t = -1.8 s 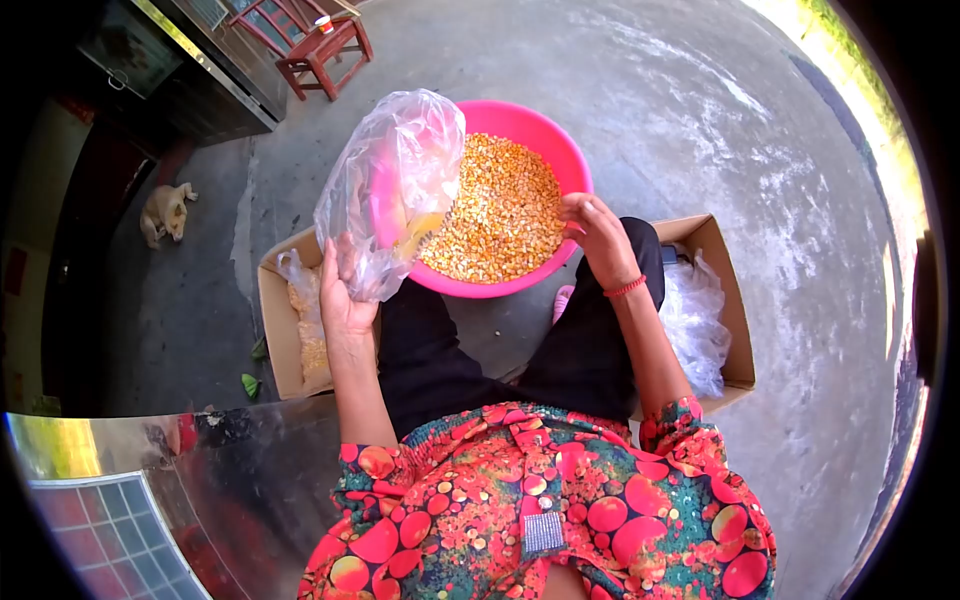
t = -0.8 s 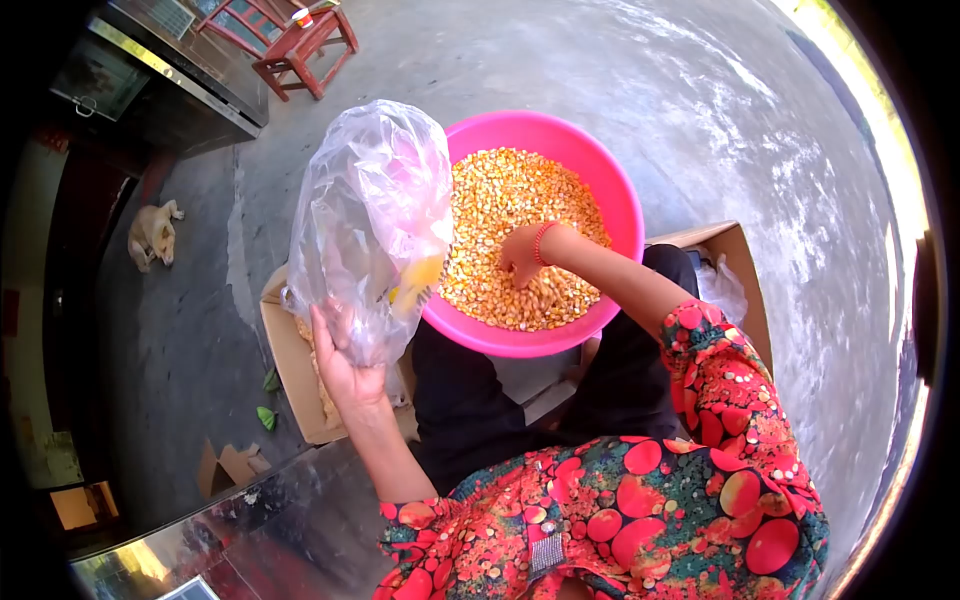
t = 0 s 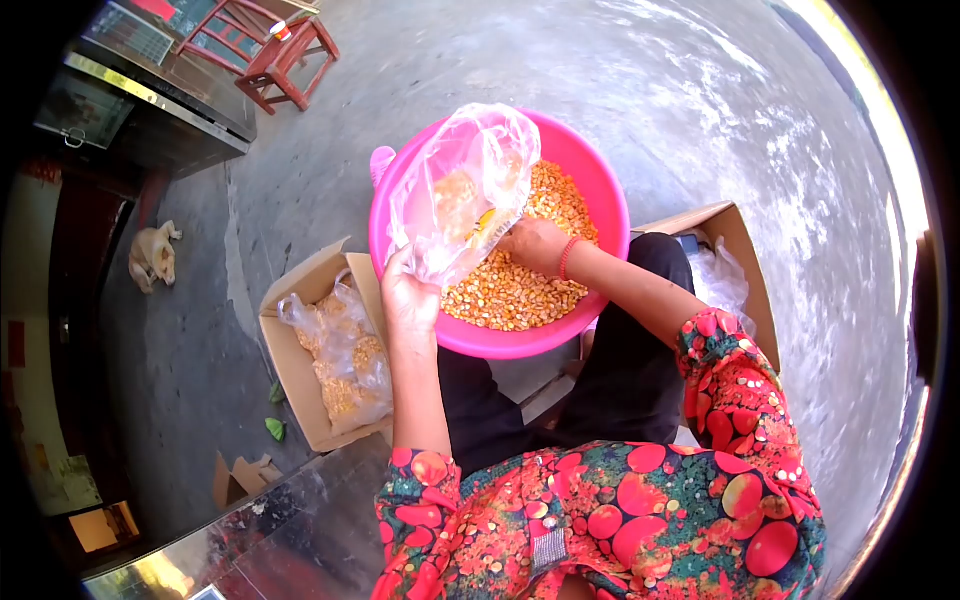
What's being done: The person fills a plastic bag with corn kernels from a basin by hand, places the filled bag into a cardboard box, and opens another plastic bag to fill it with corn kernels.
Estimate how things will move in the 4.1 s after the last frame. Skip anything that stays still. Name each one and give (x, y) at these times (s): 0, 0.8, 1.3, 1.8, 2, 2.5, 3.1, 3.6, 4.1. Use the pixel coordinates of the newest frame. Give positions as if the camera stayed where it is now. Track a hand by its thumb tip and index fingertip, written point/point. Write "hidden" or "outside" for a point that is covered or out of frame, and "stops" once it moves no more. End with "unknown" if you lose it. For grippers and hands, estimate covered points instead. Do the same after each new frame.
clear plastic bag with yellow print: (462, 192) (479, 187) (487, 200) (494, 193) (485, 203) (478, 192) (481, 199) (490, 204) (480, 200)
left hand: (403, 242)/(413, 223) (434, 235)/(447, 226) (397, 227)/(410, 222) (490, 241)/(506, 237) (442, 218)/(449, 206) (444, 241)/(435, 243) (469, 262)/(469, 241) (477, 211)/(481, 182) (462, 246)/(468, 190)
right hand: (515, 255)/(501, 249) (541, 154)/(534, 173) (515, 190)/(510, 176) (504, 232)/(479, 230) (523, 254)/(515, 258) (492, 166)/(498, 154) (494, 171)/(494, 131) (500, 175)/(484, 143) (527, 212)/(504, 187)

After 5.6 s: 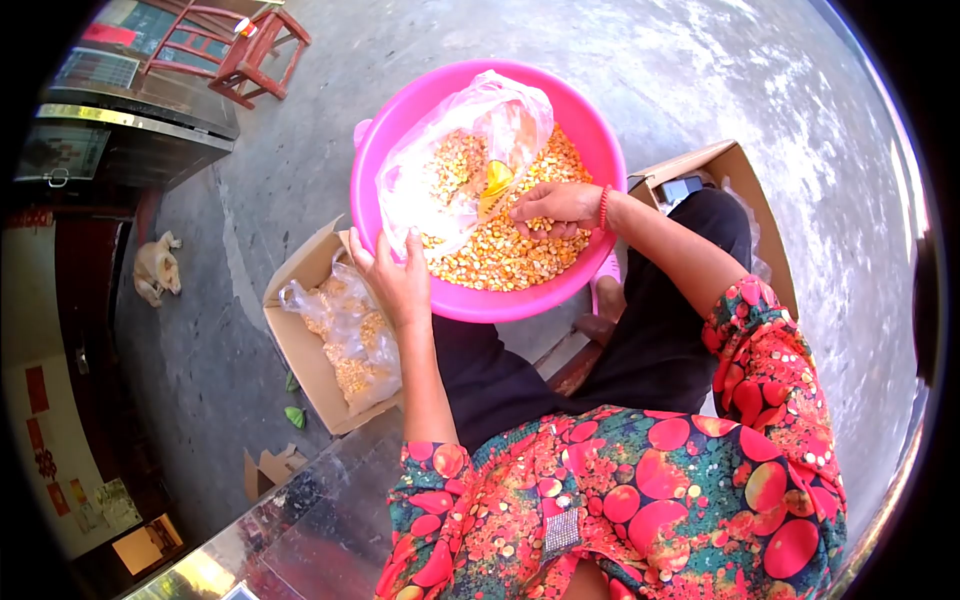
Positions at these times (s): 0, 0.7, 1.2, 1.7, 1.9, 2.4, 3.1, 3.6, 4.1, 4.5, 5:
right hand: (511, 218)/(525, 236) (513, 239)/(512, 232) (513, 232)/(513, 235) (462, 176)/(455, 183) (486, 179)/(483, 178) (509, 265)/(510, 250) (464, 213)/(461, 219) (497, 266)/(497, 255) (516, 261)/(518, 265) (468, 184)/(461, 183) (506, 267)/(510, 258)

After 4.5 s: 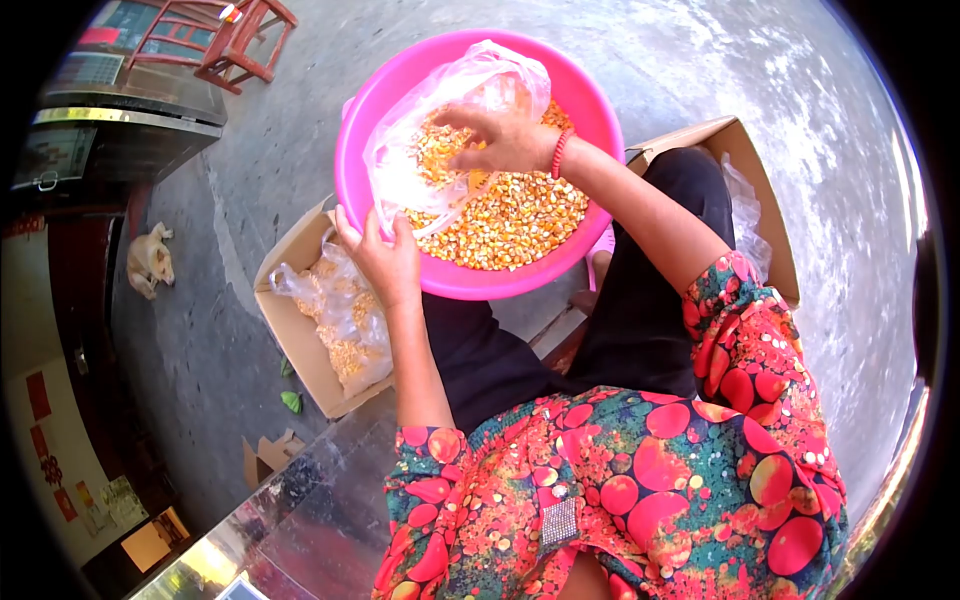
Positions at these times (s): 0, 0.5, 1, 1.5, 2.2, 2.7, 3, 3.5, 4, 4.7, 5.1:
right hand: (454, 155)/(447, 154) (497, 242)/(502, 232) (490, 231)/(494, 238) (502, 196)/(509, 191) (504, 245)/(508, 249) (486, 195)/(492, 194) (492, 258)/(492, 246) (508, 246)/(511, 251) (495, 192)/(504, 191) (512, 243)/(517, 245) (471, 145)/(469, 140)

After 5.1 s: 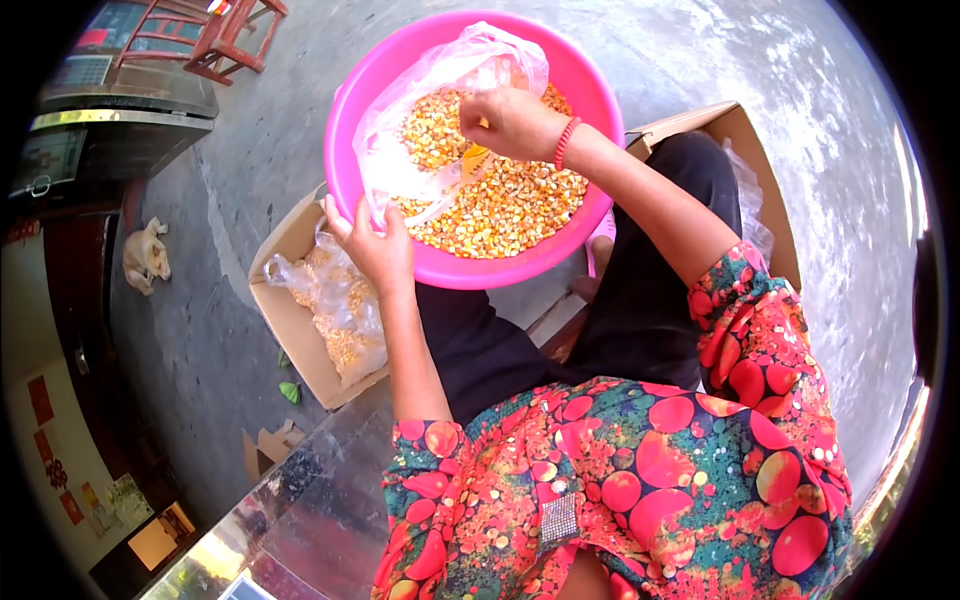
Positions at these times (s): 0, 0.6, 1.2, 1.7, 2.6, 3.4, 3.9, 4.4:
right hand: (462, 129)/(461, 124) (492, 215)/(492, 212) (447, 138)/(446, 120) (487, 232)/(495, 219) (515, 170)/(524, 166) (494, 230)/(500, 232) (500, 197)/(502, 197) (494, 230)/(491, 222)

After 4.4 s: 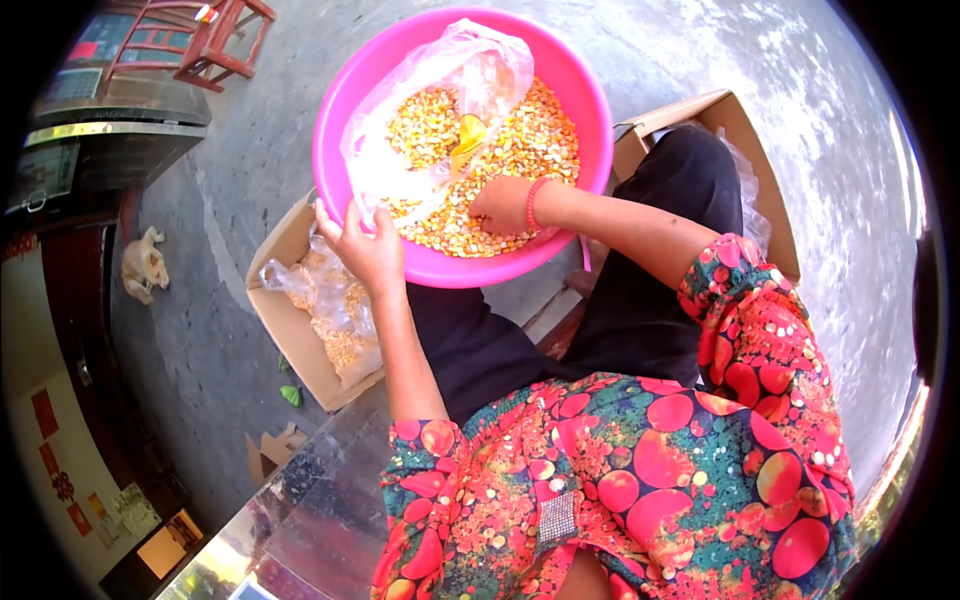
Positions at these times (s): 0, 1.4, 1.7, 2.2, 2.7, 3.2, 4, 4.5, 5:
right hand: (484, 228)/(481, 220) (496, 193)/(495, 196) (430, 129)/(428, 139) (480, 224)/(484, 213) (492, 215)/(498, 218) (483, 195)/(485, 192) (443, 189)/(449, 198) (481, 221)/(481, 206) (496, 220)/(506, 225)

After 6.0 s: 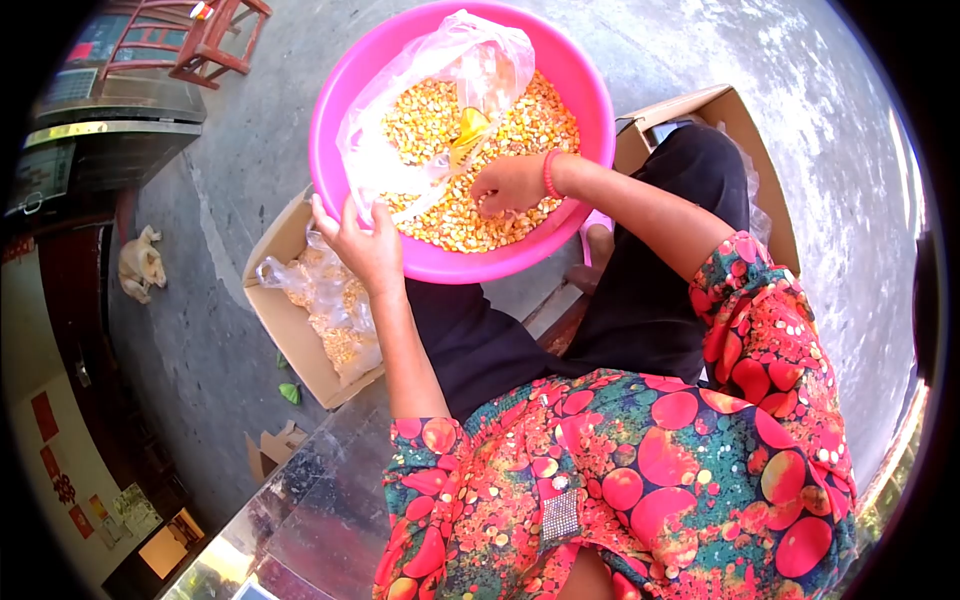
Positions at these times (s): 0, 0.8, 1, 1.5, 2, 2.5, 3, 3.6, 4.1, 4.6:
right hand: (481, 213)/(485, 211) (506, 189)/(510, 184) (485, 223)/(486, 213) (450, 183)/(455, 189) (474, 220)/(470, 207) (504, 209)/(513, 211) (481, 157)/(484, 157) (497, 196)/(502, 196) (465, 124)/(463, 107) (485, 212)/(484, 208)

